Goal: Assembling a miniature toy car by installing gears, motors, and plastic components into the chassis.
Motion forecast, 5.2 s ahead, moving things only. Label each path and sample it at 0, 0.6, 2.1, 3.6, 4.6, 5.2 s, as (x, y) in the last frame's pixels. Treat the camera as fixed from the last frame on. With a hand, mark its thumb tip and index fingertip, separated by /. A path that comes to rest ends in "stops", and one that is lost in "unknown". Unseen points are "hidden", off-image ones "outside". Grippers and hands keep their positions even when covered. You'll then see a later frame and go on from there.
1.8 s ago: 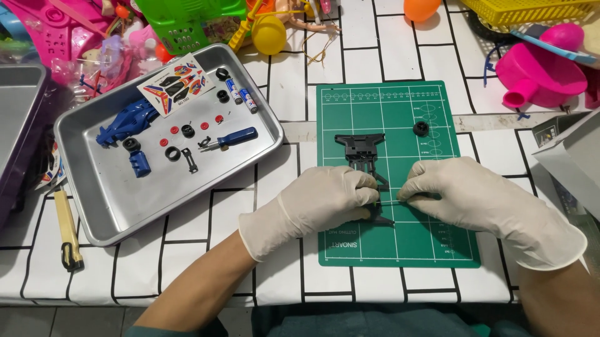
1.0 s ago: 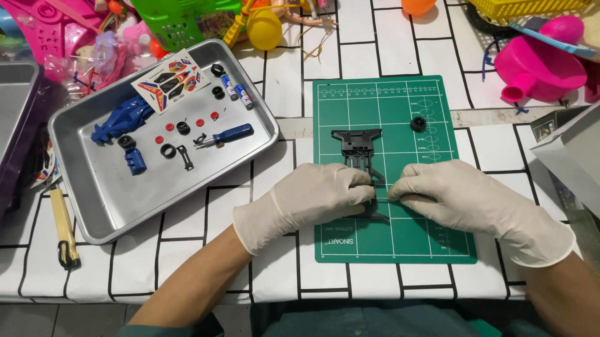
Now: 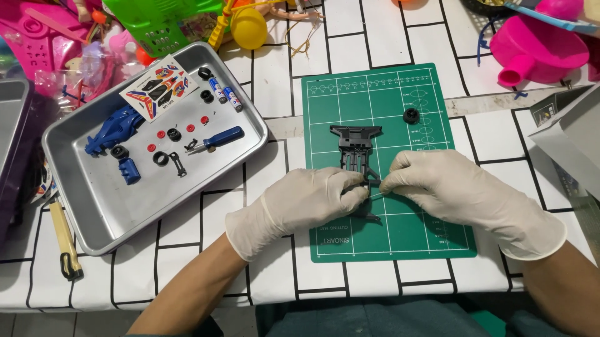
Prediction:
black toy car chassis: (355, 168) (355, 166) (352, 168) (343, 162) (341, 158) (338, 157)
metal axle with black wheel: (379, 196) (378, 194) (376, 199) (374, 185) (368, 182) (365, 180)
left hand: (354, 202)/(361, 188) (355, 204)/(362, 190) (354, 201)/(359, 188) (359, 192)/(354, 187) (355, 185)/(357, 180) (348, 182)/(354, 179)
right hand: (391, 190)/(382, 191) (391, 191)/(381, 189) (387, 207)/(377, 196) (387, 178)/(382, 179) (375, 174)/(376, 179) (371, 172)/(373, 176)

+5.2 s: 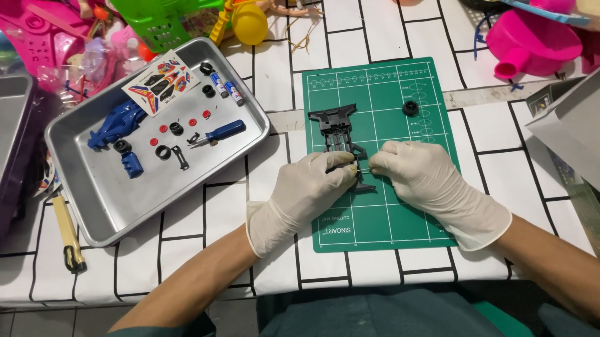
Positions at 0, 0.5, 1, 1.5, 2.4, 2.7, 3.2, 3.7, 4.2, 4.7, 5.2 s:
left hand: (351, 172)/(356, 169) (350, 175)/(356, 167) (347, 178)/(354, 171) (349, 175)/(354, 170) (350, 173)/(354, 169) (348, 172)/(354, 169) (342, 168)/(350, 166) (339, 169)/(349, 168) (346, 171)/(349, 164) stops
right hand: (372, 163)/(375, 167) (378, 164)/(380, 168) (381, 166)/(377, 171) (379, 167)/(376, 168) (382, 170)/(374, 168) (379, 166)/(372, 166) (379, 155)/(362, 159) (388, 153)/(364, 158) (379, 152)/(371, 154) (376, 154)/(370, 157) (367, 159)/(363, 162)

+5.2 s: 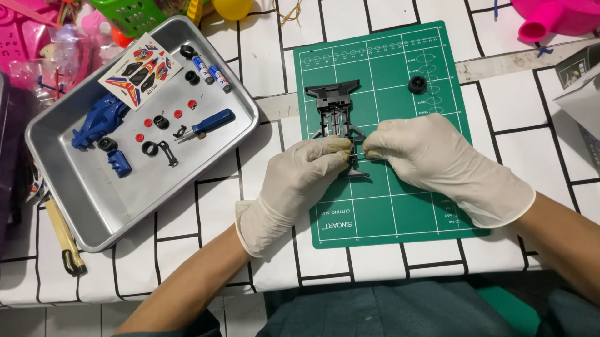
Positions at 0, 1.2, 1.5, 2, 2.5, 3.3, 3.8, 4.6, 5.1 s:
black toy car chassis: (336, 128) (328, 127) (323, 125) (322, 123) (326, 110) (323, 127) (316, 139) (324, 151) (322, 147)
metal axle with black wheel: (362, 154) (350, 154) (343, 153) (337, 152) (342, 140) (351, 151) (348, 175) (347, 194) (347, 188)
left hand: (343, 163)/(350, 156) (326, 163)/(333, 151) (324, 165)/(333, 151) (309, 157)/(325, 149) (329, 147)/(328, 137) (315, 151)/(286, 112) (335, 174)/(310, 117) (334, 196)/(327, 140) (335, 189)/(318, 141)
right hand: (369, 147)/(365, 150) (356, 147)/(358, 152) (350, 142)/(352, 149) (363, 146)/(345, 147) (359, 133)/(348, 133) (361, 138)/(358, 145) (362, 163)/(355, 163) (373, 186)/(362, 187) (357, 186)/(348, 183)

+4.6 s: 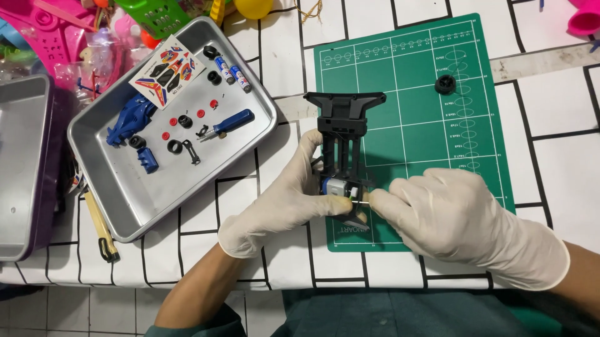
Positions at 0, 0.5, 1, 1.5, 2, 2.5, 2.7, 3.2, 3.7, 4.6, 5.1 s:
black toy car chassis: (342, 157) (339, 153) (344, 160) (340, 146) (323, 128) (320, 129) (323, 131) (322, 130) (326, 127) (339, 109) (337, 105)
metal axle with black wheel: (364, 202) (365, 196) (367, 191) (368, 184) (383, 165) (381, 162) (376, 166) (375, 164) (379, 158) (388, 136) (386, 131)
left hand: (351, 204)/(346, 145) (352, 198)/(336, 147) (350, 195)/(333, 145) (355, 189)/(334, 142) (340, 172)/(327, 112) (338, 173)/(325, 114) (341, 172)/(325, 113) (339, 171)/(323, 114) (350, 168)/(333, 112) (361, 147)/(345, 99) (367, 144)/(348, 92)
right hand: (392, 195)/(380, 195) (375, 194)/(366, 190) (371, 190)/(358, 194) (370, 184)/(383, 200) (396, 153)/(378, 148) (392, 177)/(386, 149) (391, 164)/(377, 156) (390, 169)/(379, 157) (395, 159)/(380, 148) (402, 144)/(393, 127) (389, 133)/(385, 114)

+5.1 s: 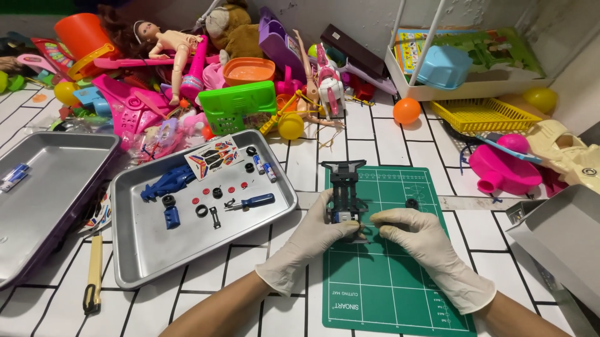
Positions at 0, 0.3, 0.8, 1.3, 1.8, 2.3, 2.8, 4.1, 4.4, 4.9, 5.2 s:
right hand: (376, 227)/(374, 214) (373, 229)/(372, 214) (374, 225)/(370, 211) (379, 226)/(371, 217) (378, 230)/(370, 221) (375, 234)/(368, 223) (375, 237)/(370, 224) (375, 235)/(365, 228) (376, 236)/(366, 227) (377, 231)/(366, 223) (375, 233)/(368, 221)

